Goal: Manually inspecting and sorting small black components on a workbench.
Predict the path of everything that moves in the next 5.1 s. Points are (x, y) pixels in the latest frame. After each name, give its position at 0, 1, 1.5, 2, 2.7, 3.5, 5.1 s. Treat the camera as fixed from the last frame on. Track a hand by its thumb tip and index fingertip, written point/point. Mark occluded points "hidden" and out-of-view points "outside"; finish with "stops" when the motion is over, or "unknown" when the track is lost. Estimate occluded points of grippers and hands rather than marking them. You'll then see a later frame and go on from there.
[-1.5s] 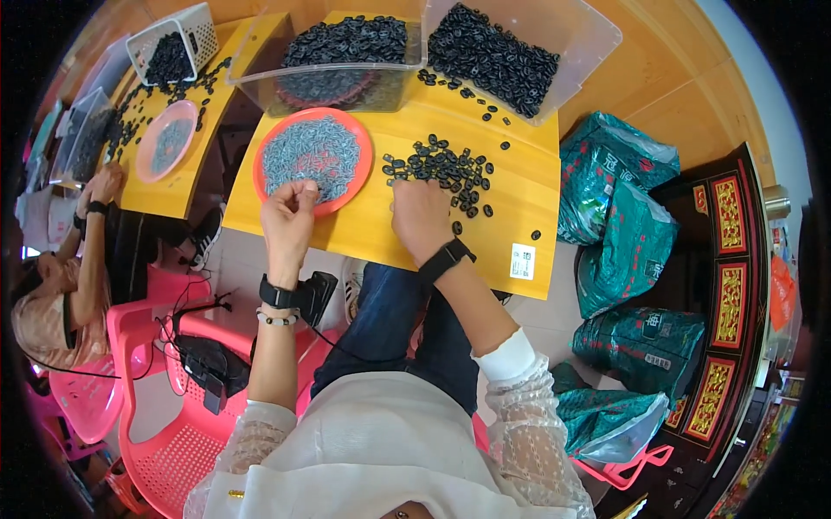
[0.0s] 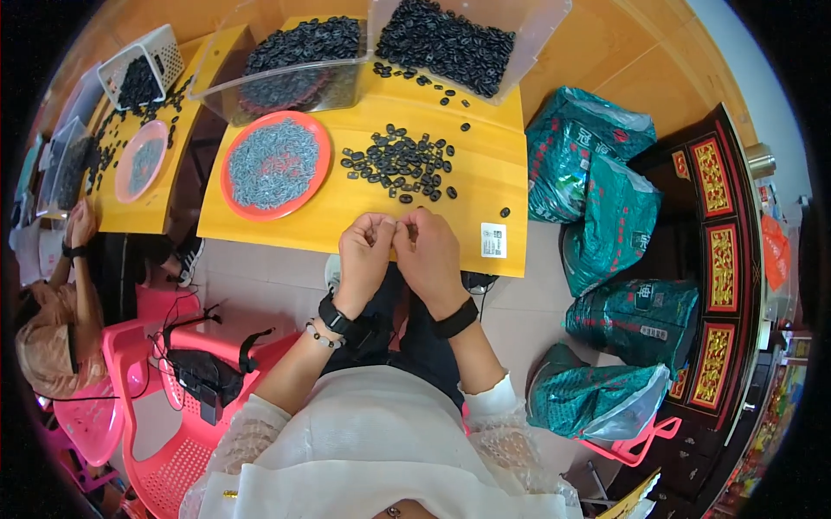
small black plastic insert: hidden hidden hidden hidden hidden (436, 243) (425, 257)
tiny metal spring: hidden hidden hidden hidden hidden (409, 236) (419, 258)
left hand: (391, 220)/(396, 224) (403, 209)/(412, 219) (417, 221)/(421, 227) (394, 225)/(396, 229) (393, 219)/(402, 214) (401, 236)/(404, 231) (416, 259)/(414, 258)
right hand: (402, 226)/(409, 225) (421, 222)/(426, 222) (425, 221)/(430, 218) (438, 219)/(441, 222) (444, 208)/(448, 208) (444, 248)/(439, 237) (434, 265)/(438, 254)

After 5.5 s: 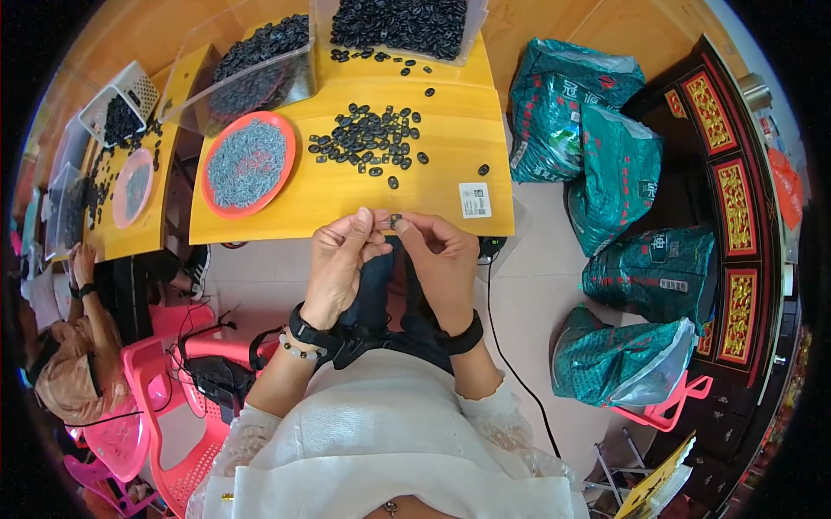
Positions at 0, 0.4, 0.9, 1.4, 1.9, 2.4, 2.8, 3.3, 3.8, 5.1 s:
black oval plastic shell: (375, 171) (375, 171) (375, 171) (375, 171) (367, 187) (368, 191) (369, 194) (375, 203) (390, 217) (431, 250)
small black plastic insert: (395, 221) (393, 224) (394, 222) (436, 220) (446, 231) (435, 232) (431, 231) (427, 230) (429, 230) (454, 250)
tiny metal spring: (384, 222) (386, 227) (387, 224) hidden hidden hidden hidden hidden (421, 233) (444, 252)
left hand: (366, 213)/(385, 215) (376, 224)/(384, 223) (377, 221)/(384, 220) (368, 199)/(363, 177) (367, 195)/(366, 186) (364, 203)/(363, 196) (353, 192)/(369, 185) (363, 205)/(384, 201) (380, 218)/(392, 204) (427, 260)/(436, 234)
right hand: (401, 226)/(402, 218) (401, 229)/(401, 218) (401, 228)/(401, 220) (441, 228)/(441, 218) (451, 238)/(449, 228) (441, 240)/(439, 229) (436, 239)/(435, 227) (434, 238)/(431, 226) (436, 238)/(433, 225) (460, 257)/(456, 245)

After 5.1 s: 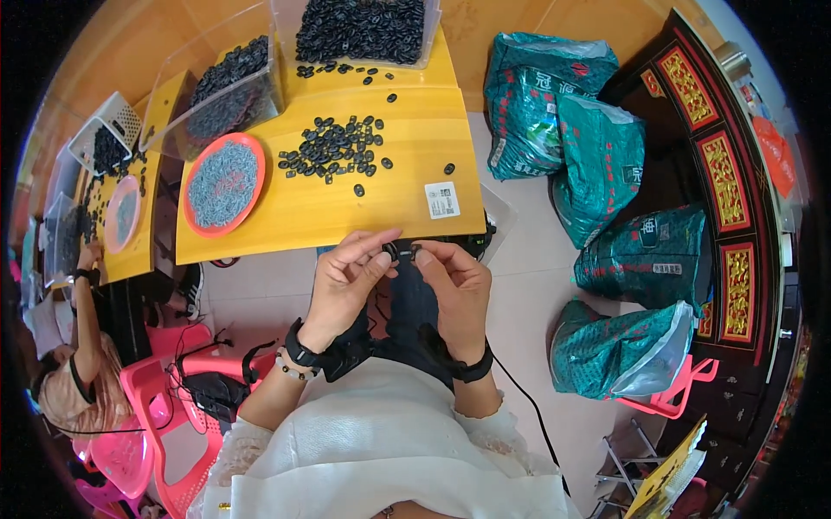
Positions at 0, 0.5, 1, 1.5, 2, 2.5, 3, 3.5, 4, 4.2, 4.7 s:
black oval plastic shell: (391, 252) (408, 266) hidden hidden hidden hidden (402, 269) (372, 268) stops
small black plastic insert: (415, 250) (421, 246) (427, 248) (416, 252) (414, 257) (418, 256) (407, 256) (399, 265) (393, 263) (392, 264) (389, 268)
tiny metal spring: (405, 253) (413, 248) (419, 251) hidden hidden hidden (399, 260) (388, 269) (383, 267) stops
left hand: (390, 263)/(398, 236) (403, 278)/(408, 256) (400, 275)/(411, 256) (408, 269)/(415, 270) (401, 266)/(413, 271) (414, 278)/(425, 260) (399, 278)/(406, 258) (366, 275)/(369, 248) (364, 276)/(369, 250) (366, 276)/(372, 251) (367, 282)/(374, 257)
right hand: (422, 257)/(417, 245) (431, 255)/(425, 243) (439, 258)/(430, 244) (428, 261)/(418, 251) (423, 264)/(413, 256) (428, 264)/(420, 254) (416, 265)/(407, 255) (404, 274)/(402, 262) (402, 270)/(400, 258) (399, 271)/(400, 262) (394, 275)/(397, 265)

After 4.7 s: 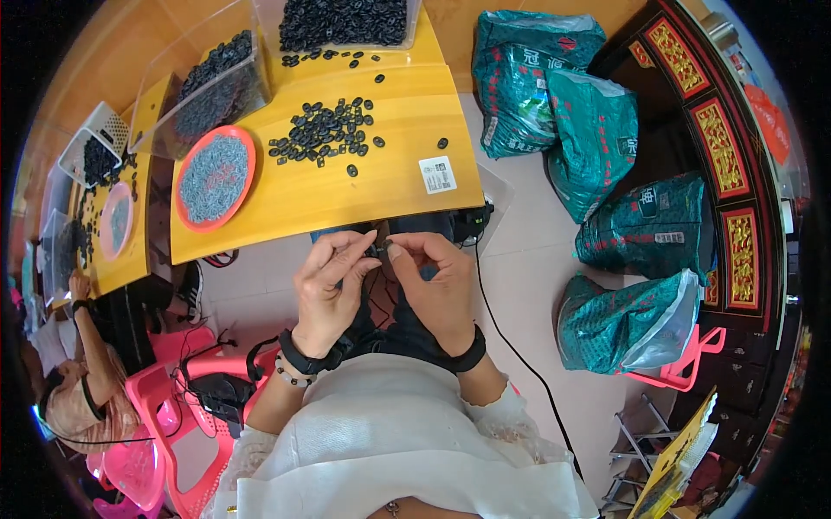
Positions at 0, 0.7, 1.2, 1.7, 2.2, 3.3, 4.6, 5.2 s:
black oval plastic shell: (373, 250) (372, 256) (373, 263) (370, 262) (368, 267) (374, 274) (374, 276) (370, 279)
small black plastic insert: (388, 245) (384, 249) (382, 261) (379, 260) (376, 265) (378, 274) hidden (376, 279)
left hand: (367, 262)/(373, 234) (370, 273)/(376, 240) (366, 275)/(372, 247) (365, 273)/(367, 249) (365, 277)/(367, 256) (364, 283)/(374, 261) (355, 283)/(368, 264) (351, 285)/(364, 267)
right hand: (395, 252)/(396, 242) (394, 256)/(392, 248) (387, 262)/(381, 254) (389, 261)/(387, 257) (386, 268)/(384, 264) (389, 268)/(360, 264) (386, 269)/(376, 284) (388, 276)/(358, 271)

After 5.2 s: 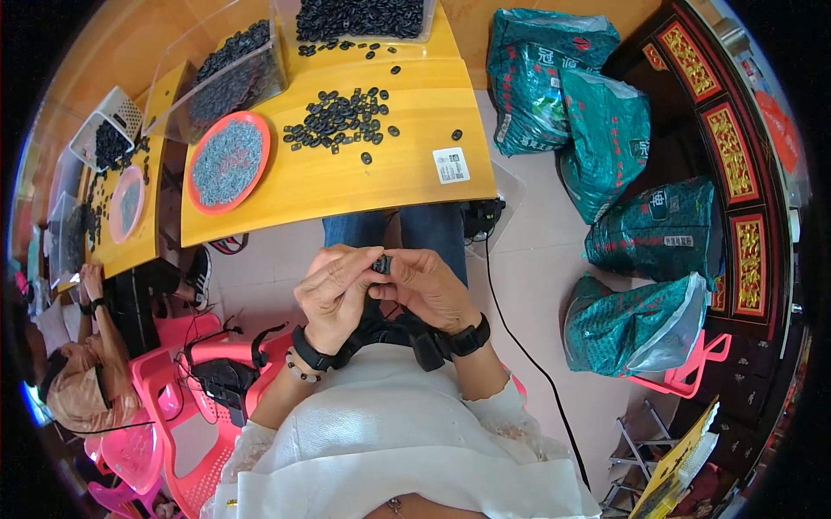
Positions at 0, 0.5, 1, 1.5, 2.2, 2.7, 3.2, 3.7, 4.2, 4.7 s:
black oval plastic shell: (380, 265) (383, 268) (366, 242) (368, 187) hidden hidden hidden hidden hidden hidden
small black plastic insert: (386, 265) (378, 254) (370, 242) (369, 187) hidden hidden hidden hidden hidden hidden
left hand: (360, 269)/(375, 251) (374, 273)/(382, 255) (358, 254)/(341, 216) (339, 217)/(328, 188) (354, 203)/(362, 197) (346, 213)/(359, 207) (342, 218)/(354, 210) (342, 224)/(356, 217) (286, 209)/(283, 202) (280, 198)/(281, 193)
right hand: (398, 261)/(368, 257) (398, 264)/(373, 260) (403, 215)/(363, 235) (370, 181)/(370, 179) (391, 8)/(389, 11) (377, 34)/(375, 42) (373, 27)/(375, 30) (241, 9)/(248, 13) (371, 138)/(383, 140) (370, 160)/(371, 154)

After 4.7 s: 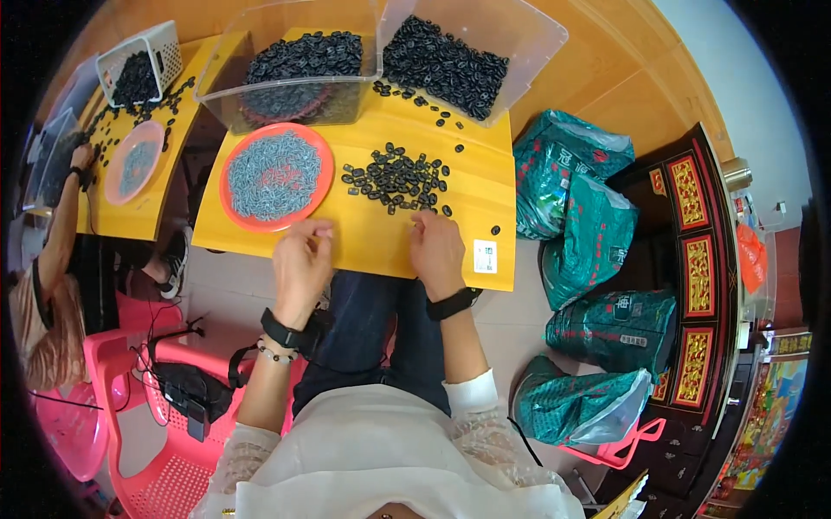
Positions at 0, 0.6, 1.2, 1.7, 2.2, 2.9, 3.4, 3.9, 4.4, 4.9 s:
small black plastic insert: hidden hidden hidden (422, 261) (457, 262) (448, 276) (444, 276) (443, 278) (441, 270) (454, 272)
left hand: (324, 237)/(325, 231) (360, 255)/(367, 250) (405, 292)/(412, 297) (403, 255)/(407, 258) (405, 246)/(403, 235) (401, 232)/(399, 213) (393, 244)/(396, 234) (404, 248)/(402, 244) (412, 241)/(406, 241) (425, 267)/(414, 240)
right hand: (417, 228)/(418, 221) (393, 223)/(395, 218) (421, 306)/(421, 290) (425, 272)/(428, 273) (458, 270)/(455, 273) (453, 284)/(449, 287) (449, 284)/(445, 288) (447, 283)/(445, 287) (444, 276)/(440, 281) (460, 278)/(457, 286)

